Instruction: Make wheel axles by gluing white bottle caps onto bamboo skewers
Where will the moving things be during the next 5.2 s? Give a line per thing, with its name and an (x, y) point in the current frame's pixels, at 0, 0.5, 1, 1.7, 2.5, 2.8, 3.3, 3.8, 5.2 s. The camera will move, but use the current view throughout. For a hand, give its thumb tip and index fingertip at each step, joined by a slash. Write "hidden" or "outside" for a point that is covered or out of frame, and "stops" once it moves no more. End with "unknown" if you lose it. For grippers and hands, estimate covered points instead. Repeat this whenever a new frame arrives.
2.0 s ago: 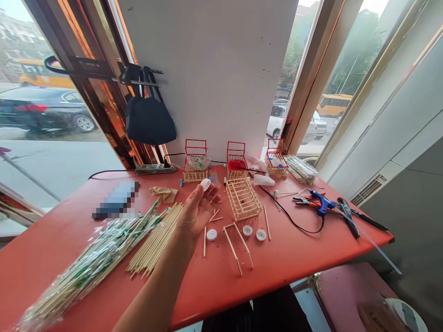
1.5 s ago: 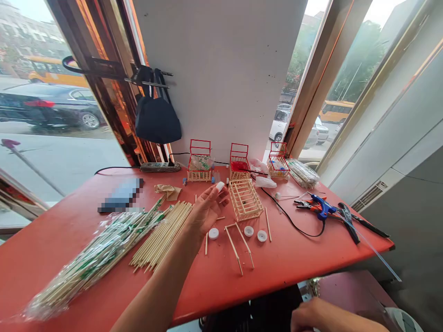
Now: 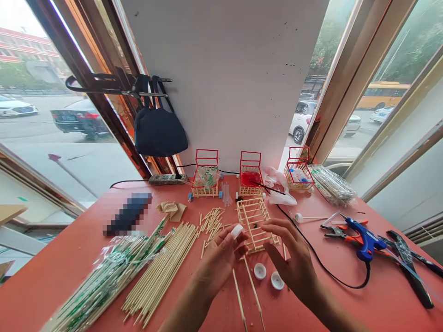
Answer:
white bottle cap: (237, 231) (230, 231) (231, 233) (233, 237) (246, 225) (252, 219) (253, 222) (246, 229) (225, 222)
left hand: (232, 235)/(238, 229) (225, 230)/(237, 227) (228, 232)/(239, 230) (243, 238)/(232, 234) (197, 224)/(205, 240) (198, 227)/(203, 254) (214, 225)/(219, 235) (243, 240)/(238, 221) (225, 225)/(224, 219)
right hand: (268, 241)/(262, 229) (235, 245)/(234, 227) (232, 237)/(232, 228) (234, 241)/(236, 233) (246, 230)/(242, 225) (257, 219)/(246, 224) (251, 225)/(250, 221) (246, 234)/(248, 228) (222, 316)/outside

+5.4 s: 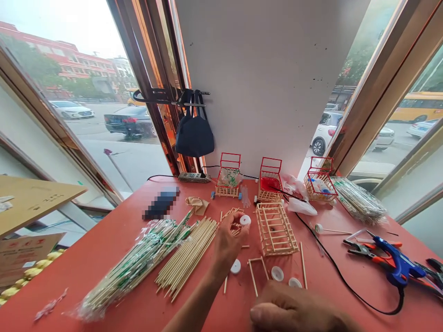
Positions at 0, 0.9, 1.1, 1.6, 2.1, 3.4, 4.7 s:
white bottle cap: (245, 220) (243, 224) (244, 225) (246, 225) (247, 225) (253, 227) (252, 226)
blue hot glue gun: (397, 261) (397, 261) (397, 261) (403, 265) (425, 264) (283, 227) (288, 227)
left hand: (246, 225)/(246, 218) (248, 228)/(242, 218) (248, 229)/(242, 220) (249, 229)/(243, 220) (251, 230)/(245, 220) (255, 231)/(254, 223) (252, 230)/(251, 224)

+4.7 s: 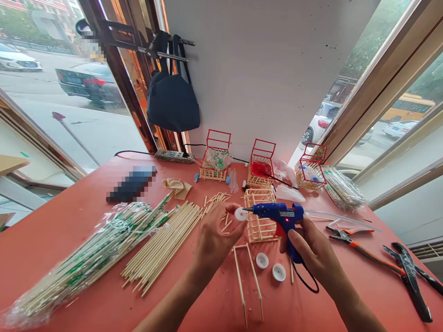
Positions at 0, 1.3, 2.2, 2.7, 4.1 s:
blue hot glue gun: (282, 217) (282, 221) (296, 208) (288, 215) (284, 220)
right hand: (289, 228)/(285, 228) (287, 235)/(286, 234) (283, 221)/(286, 227) (287, 229)/(285, 238) (288, 232)/(288, 247)

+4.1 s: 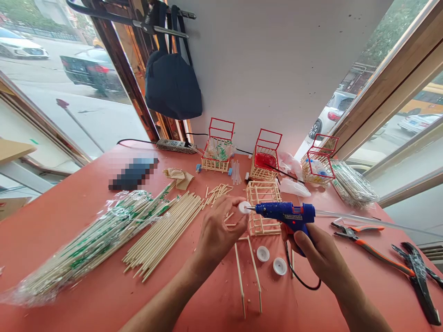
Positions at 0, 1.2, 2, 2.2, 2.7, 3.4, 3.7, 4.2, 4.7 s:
white bottle cap: (244, 207) (246, 208) (246, 208) (246, 209) (245, 209) (246, 210) (248, 212) stops
left hand: (243, 212)/(246, 203) (245, 213)/(248, 204) (245, 212)/(248, 204) (246, 213)/(248, 205) (244, 213)/(248, 206) (244, 216)/(249, 207) (244, 220)/(252, 208) stops
right hand: (293, 228)/(291, 243) (293, 227)/(292, 242) (294, 229)/(289, 242) (293, 228)/(288, 240) (294, 227)/(293, 243) (298, 227)/(292, 241) (299, 225)/(290, 240) stops

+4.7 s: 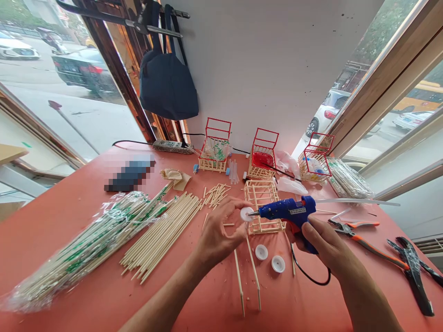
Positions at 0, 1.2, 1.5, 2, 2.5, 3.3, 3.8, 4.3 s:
white bottle cap: (247, 214) (248, 213) (245, 211) (245, 213) (245, 213) (244, 212) (237, 204) (240, 202)
left hand: (243, 222)/(252, 209) (248, 220)/(249, 208) (247, 216)/(244, 208) (247, 215)/(241, 210) (247, 215)/(239, 212) (250, 214)/(238, 211) (243, 207)/(237, 202) (242, 206)/(240, 197)

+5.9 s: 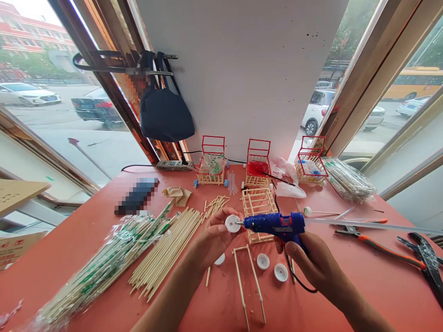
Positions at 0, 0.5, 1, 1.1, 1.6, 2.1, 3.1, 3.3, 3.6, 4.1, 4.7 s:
white bottle cap: (233, 223) (233, 225) (235, 226) (235, 227) (235, 228) stops
left hand: (230, 226)/(235, 215) (230, 227)/(237, 218) (232, 227)/(240, 219) (231, 226)/(240, 220) (231, 225)/(242, 222) (232, 223)/(242, 224) (232, 222)/(242, 227) stops

